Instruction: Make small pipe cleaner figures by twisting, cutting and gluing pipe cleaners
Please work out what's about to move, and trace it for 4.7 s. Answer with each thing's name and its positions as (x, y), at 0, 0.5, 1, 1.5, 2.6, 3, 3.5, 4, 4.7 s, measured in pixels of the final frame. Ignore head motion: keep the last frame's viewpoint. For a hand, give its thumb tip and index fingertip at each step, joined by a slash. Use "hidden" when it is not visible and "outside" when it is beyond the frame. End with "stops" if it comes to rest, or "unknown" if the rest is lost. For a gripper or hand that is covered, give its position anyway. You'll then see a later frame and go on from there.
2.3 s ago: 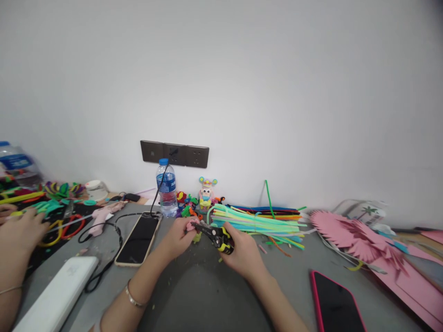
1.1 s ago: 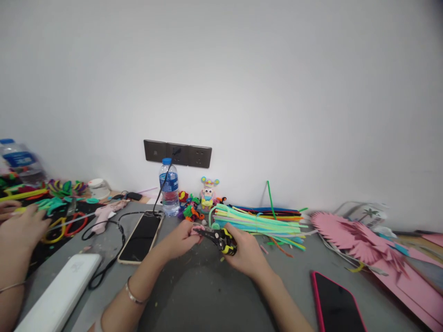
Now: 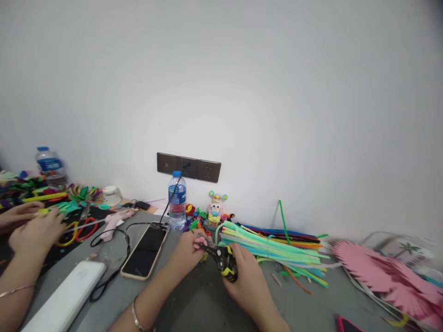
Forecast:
small pink pipe cleaner figure: (201, 243) (202, 248) (203, 246) (201, 246) (200, 249) (202, 258) (203, 244) stops
left hand: (200, 248)/(207, 249) (202, 253)/(208, 256) (202, 254)/(202, 258) (200, 253)/(201, 255) (202, 259)/(198, 259) (206, 271)/(202, 270) (204, 246)/(211, 249) (206, 234)/(202, 251) (203, 239)/(204, 252)
right hand: (229, 273)/(224, 249) (233, 277)/(224, 250) (233, 277)/(224, 253) (234, 272)/(225, 245) (233, 274)/(223, 253) (237, 280)/(223, 256) (236, 270)/(229, 250) (231, 275)/(223, 248) (232, 277)/(224, 247)

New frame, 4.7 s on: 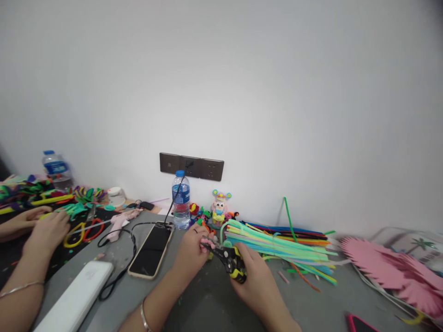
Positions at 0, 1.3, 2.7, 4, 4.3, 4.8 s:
black and yellow pliers: (232, 260) (232, 258) (240, 253) (248, 265) (248, 265) (278, 266)
left hand: (208, 238)/(209, 251) (203, 249)/(213, 251) unknown
right hand: (239, 275)/(229, 245) (240, 272)/(230, 247) (242, 262)/(238, 242) (262, 279)/(251, 249) (260, 279)/(251, 250) (280, 279)/(276, 252)

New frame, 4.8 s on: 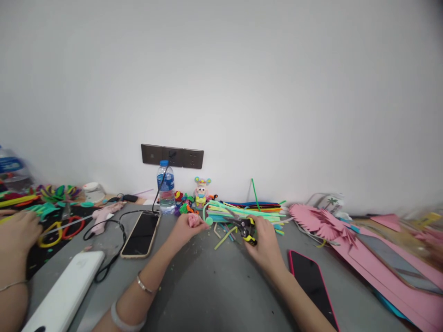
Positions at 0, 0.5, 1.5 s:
black and yellow pliers: (246, 228) (231, 219) (239, 222)
left hand: (209, 226)/(198, 230) (214, 231)/(204, 234) (208, 219)/(208, 226)
right hand: (248, 236)/(244, 218) (231, 226)/(229, 209) (230, 223)/(232, 214)

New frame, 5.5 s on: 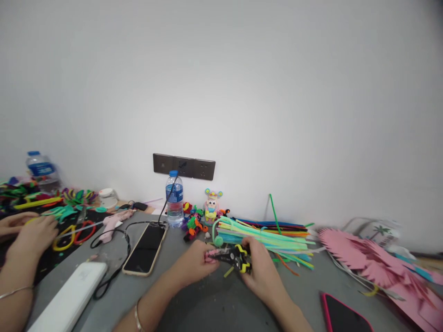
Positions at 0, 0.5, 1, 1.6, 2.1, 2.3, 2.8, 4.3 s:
black and yellow pliers: (237, 257) (240, 252) (237, 249) (236, 250) (240, 249) (239, 249) (246, 245) (247, 247)
right hand: (246, 265)/(240, 249) (253, 256)/(251, 260) (243, 255)/(245, 260) (247, 258)/(241, 254) (245, 254)/(247, 261) (248, 256)/(245, 256) (251, 251)/(250, 227) (239, 256)/(228, 247)

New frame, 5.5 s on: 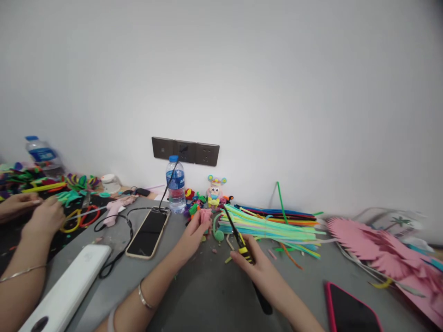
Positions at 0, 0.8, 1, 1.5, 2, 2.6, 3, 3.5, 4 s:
black and yellow pliers: (242, 247) (234, 235) (236, 236) stops
small pink pipe cleaner figure: (206, 217) (205, 219) (207, 221) (211, 223) (212, 225) (212, 221) (213, 226) (212, 225) (210, 223)
left hand: (212, 216)/(213, 217) (209, 220)/(212, 223) (210, 222)/(214, 221) (212, 226)/(212, 230) (212, 227)/(214, 233) (211, 225)/(213, 229) (214, 229)/(216, 231) (213, 228)/(216, 229) (211, 223)/(214, 227)
right hand: (232, 247)/(234, 236) (236, 246)/(232, 226) (236, 243)/(234, 227) (235, 248)/(232, 230) (240, 246)/(236, 231) (238, 246)/(232, 229) stops

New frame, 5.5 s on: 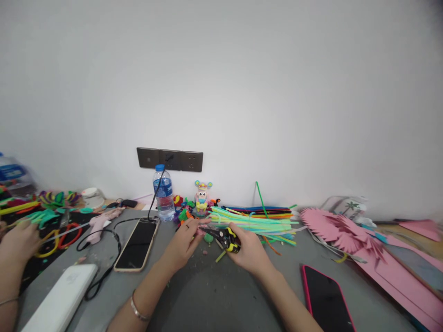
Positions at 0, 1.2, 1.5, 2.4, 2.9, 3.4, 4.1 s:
left hand: (202, 232)/(210, 223) (203, 233)/(206, 235) (202, 229)/(205, 222) (200, 229)/(206, 227) (201, 231)/(207, 230) (204, 233)/(207, 236) (206, 236)/(211, 233)

